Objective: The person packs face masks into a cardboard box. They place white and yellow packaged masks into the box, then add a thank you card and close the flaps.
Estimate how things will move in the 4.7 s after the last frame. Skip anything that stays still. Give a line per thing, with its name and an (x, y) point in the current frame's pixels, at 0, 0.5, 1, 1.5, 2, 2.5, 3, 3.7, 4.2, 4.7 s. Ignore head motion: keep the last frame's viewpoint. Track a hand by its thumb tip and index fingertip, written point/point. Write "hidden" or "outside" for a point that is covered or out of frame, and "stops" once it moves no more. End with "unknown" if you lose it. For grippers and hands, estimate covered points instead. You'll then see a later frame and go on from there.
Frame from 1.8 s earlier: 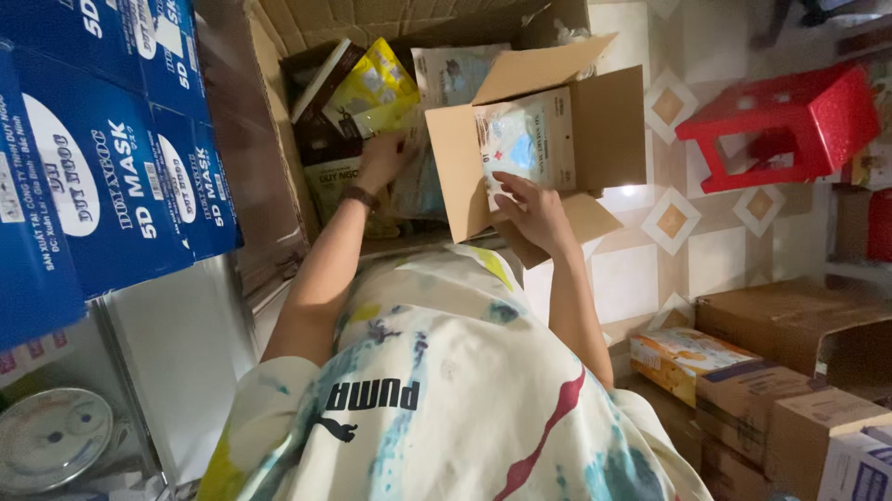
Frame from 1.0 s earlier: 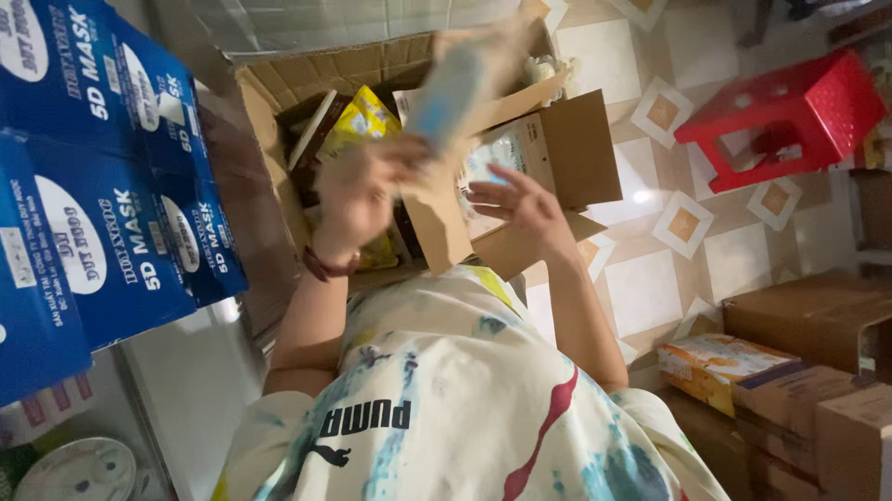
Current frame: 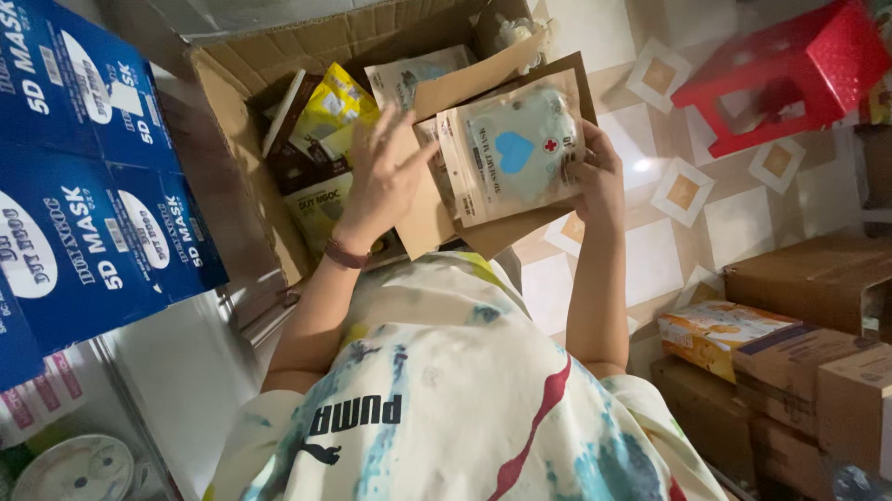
blue and white cardboard mask box: (491, 160) (491, 160) (491, 160) (480, 161) (480, 154) (349, 118) (299, 123) (280, 116) stops
mask packet with blue heart: (511, 150) (479, 152) (477, 147) (279, 121) stops
mask packet with blue heart: hidden hidden hidden hidden hidden hidden (420, 166) (427, 173) (441, 155) (491, 110)
left hand: (423, 165)/(437, 146) (403, 173)/(407, 133) (404, 174)/(390, 127) (411, 195)/(398, 159) (430, 217)/(433, 212) (246, 185)/(240, 158) (191, 178)/(193, 158) (370, 169)/(339, 119) (423, 186)/(415, 142) (423, 179)/(406, 129)
right hand: (569, 170)/(572, 121) (528, 156)/(531, 121) (473, 206)/(444, 176) (500, 190)/(504, 150) (583, 150)/(583, 157) (487, 119)/(479, 123) (468, 95)/(456, 92) (446, 155)/(453, 154) (450, 147)/(455, 146) (533, 129)/(529, 106)

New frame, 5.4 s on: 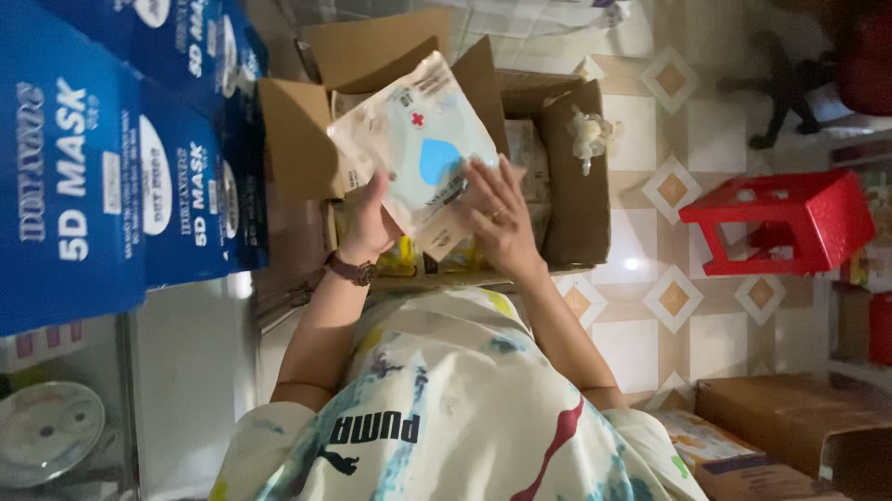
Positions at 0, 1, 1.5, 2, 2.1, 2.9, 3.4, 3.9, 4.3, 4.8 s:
mask packet with blue heart: (418, 150) (400, 138) (410, 133) (399, 134) stops
mask packet with blue heart: (524, 150) (524, 150) (524, 150) (524, 150) (524, 150) (506, 157) (504, 154) (558, 136) (537, 153) (454, 110)
left hand: (376, 171)/(409, 145) (390, 167)/(393, 152) (437, 191)/(420, 164) (426, 191)/(411, 172) (391, 186)/(379, 167) (319, 174)/(283, 141) (409, 167)/(402, 144) (469, 159)/(512, 160) (487, 177)/(499, 168) (451, 175)/(455, 164)
right hand: (470, 205)/(474, 214) (522, 231)/(519, 220) (534, 238)/(530, 228) (513, 236)/(507, 224) (507, 236)/(501, 222) (517, 182)/(525, 166) (514, 181)/(516, 176) (571, 217)/(573, 206) (575, 213)/(590, 189) (500, 165)/(535, 109)

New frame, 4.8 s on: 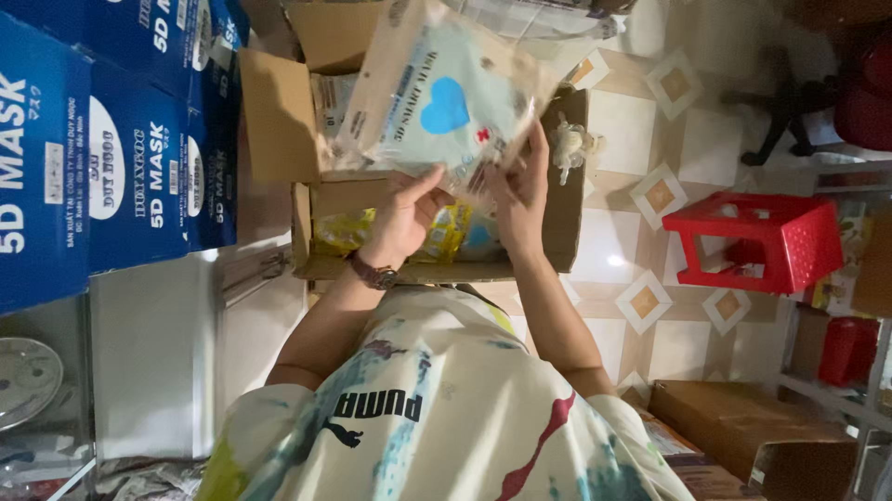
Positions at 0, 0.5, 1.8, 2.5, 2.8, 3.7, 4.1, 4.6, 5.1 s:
blue and white cardboard mask box: (348, 111) (348, 111) (384, 114) (450, 144) (461, 155) (448, 147) (449, 142) (451, 153) (451, 162)
mask packet with blue heart: (446, 106) (358, 106) (460, 139) (460, 139) (460, 139) (460, 139) (460, 139) (460, 139) hidden
left hand: (436, 171)/(443, 159) (286, 145)/(264, 110) (269, 133)/(271, 119) (365, 157)/(359, 129) (440, 185)/(453, 152) (397, 280)/(433, 202) (404, 162)/(401, 104) (422, 109)/(407, 57) (424, 171)/(411, 126)
right hand: (488, 168)/(532, 115) (423, 133)/(404, 94) (487, 146)/(493, 136) (541, 194)/(541, 184) (536, 199)/(536, 189) (488, 196)/(482, 171) (532, 179)/(511, 160) (491, 210)/(499, 192) (488, 205)/(489, 195)

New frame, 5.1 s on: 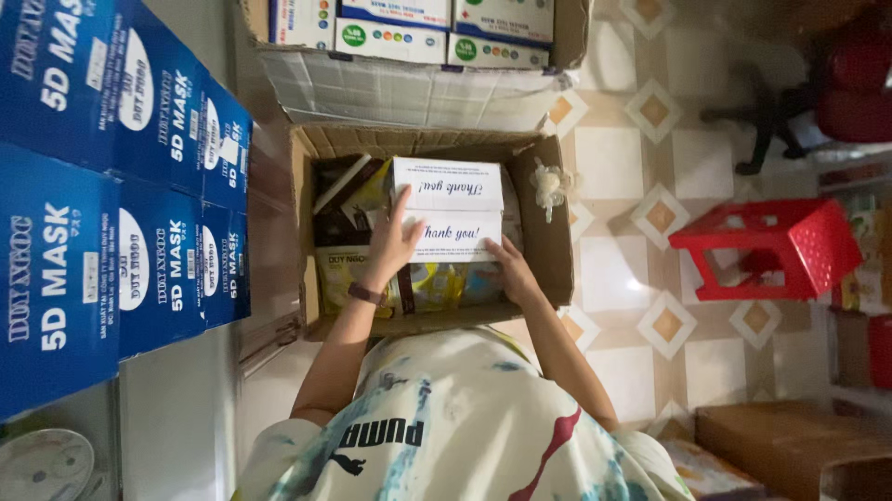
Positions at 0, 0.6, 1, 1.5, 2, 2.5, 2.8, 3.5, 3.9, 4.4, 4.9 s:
blue and white cardboard mask box: (447, 209) (438, 186) outside outside outside outside stops
blue and white cardboard mask box: (59, 276) (59, 276) (59, 276) (59, 276) (59, 276) (59, 276) (59, 276) outside (126, 236) (450, 206) (437, 203)
left hand: (424, 223)/(405, 186) (404, 211)/(379, 165) outside outside (311, 30)/outside (274, 164)/(253, 137) (126, 332)/(80, 350) (16, 369)/outside (212, 343)/(134, 407) (358, 279)/(339, 212) (367, 213)/(376, 197)
right hand: (489, 243)/(489, 232) (482, 227)/(486, 204) (466, 58)/(489, 8) (382, 9)/outside outside (339, 98)/(348, 45) (229, 184)/(209, 143) (2, 267)/outside (130, 232)/(130, 160) (488, 204)/(471, 185) (498, 207)/(494, 194)

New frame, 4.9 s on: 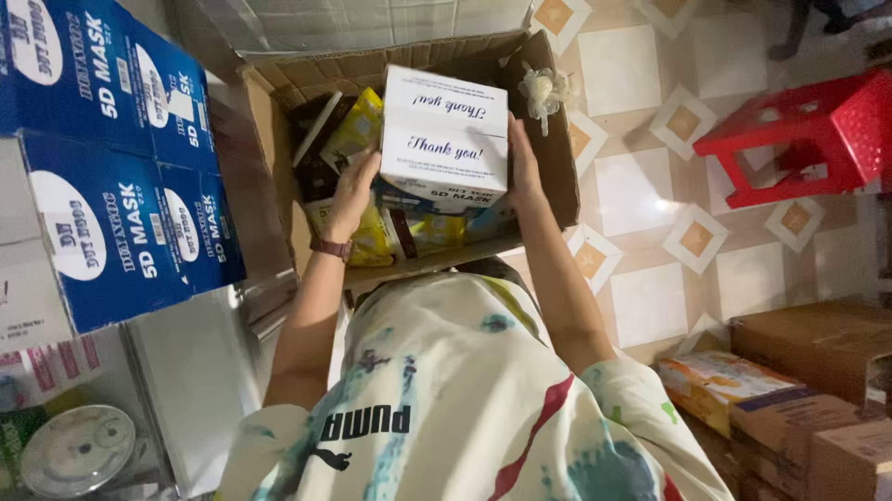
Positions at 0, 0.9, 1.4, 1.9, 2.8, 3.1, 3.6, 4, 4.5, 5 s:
blue and white cardboard mask box: (443, 139) (433, 128) (431, 219) (435, 148) (439, 147) (441, 149) (442, 154) (429, 169) (430, 153) (425, 149)
left hand: (377, 155)/(382, 138) (135, 267)/(67, 229) (57, 219)/outside (82, 201)/(10, 144) (400, 128)/(395, 102) (407, 169)/(380, 133) (392, 179)/(382, 154) (402, 222)/(398, 168) (409, 113)/(397, 73) (434, 147)/(400, 68)
right hand: (514, 128)/(506, 116) (477, 145)/(479, 130) (466, 223)/(466, 211) (476, 152)/(477, 142) (479, 154)/(504, 136) (499, 159)/(502, 150) (498, 178)/(504, 166) (472, 224)/(470, 173) (452, 224)/(429, 184) (459, 191)/(483, 155)

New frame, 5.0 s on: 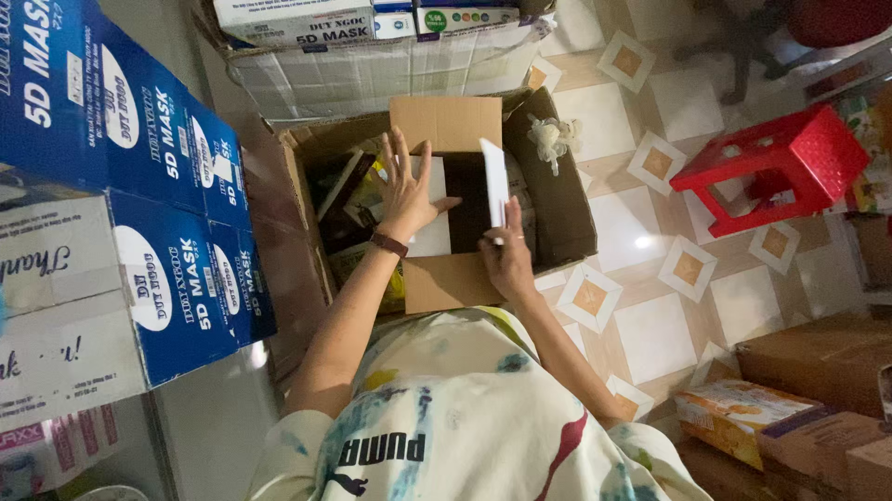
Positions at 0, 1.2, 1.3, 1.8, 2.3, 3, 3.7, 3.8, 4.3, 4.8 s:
crumpled wad of tape: (552, 139) (552, 139) (552, 139) (552, 139) (562, 121) (609, 59) (244, 410) (206, 429) hidden hidden
left hand: (461, 203)/(429, 136) (354, 208)/(356, 187) (365, 206)/(381, 182) (414, 179)/(403, 133) (423, 183)/(414, 145) (439, 174)/(423, 139) (232, 431)/(214, 402) (206, 448)/(192, 422) (247, 415)/(248, 390) (279, 389)/(265, 408)
right hand: (488, 242)/(509, 209) (526, 230)/(558, 199) (530, 227)/(558, 195) (564, 197)/(581, 176) (562, 119)/(566, 125) (613, 85)/(625, 73) (402, 260)/(383, 231) (411, 247)/(394, 220) (511, 199)/(550, 153) (520, 220)/(557, 178)

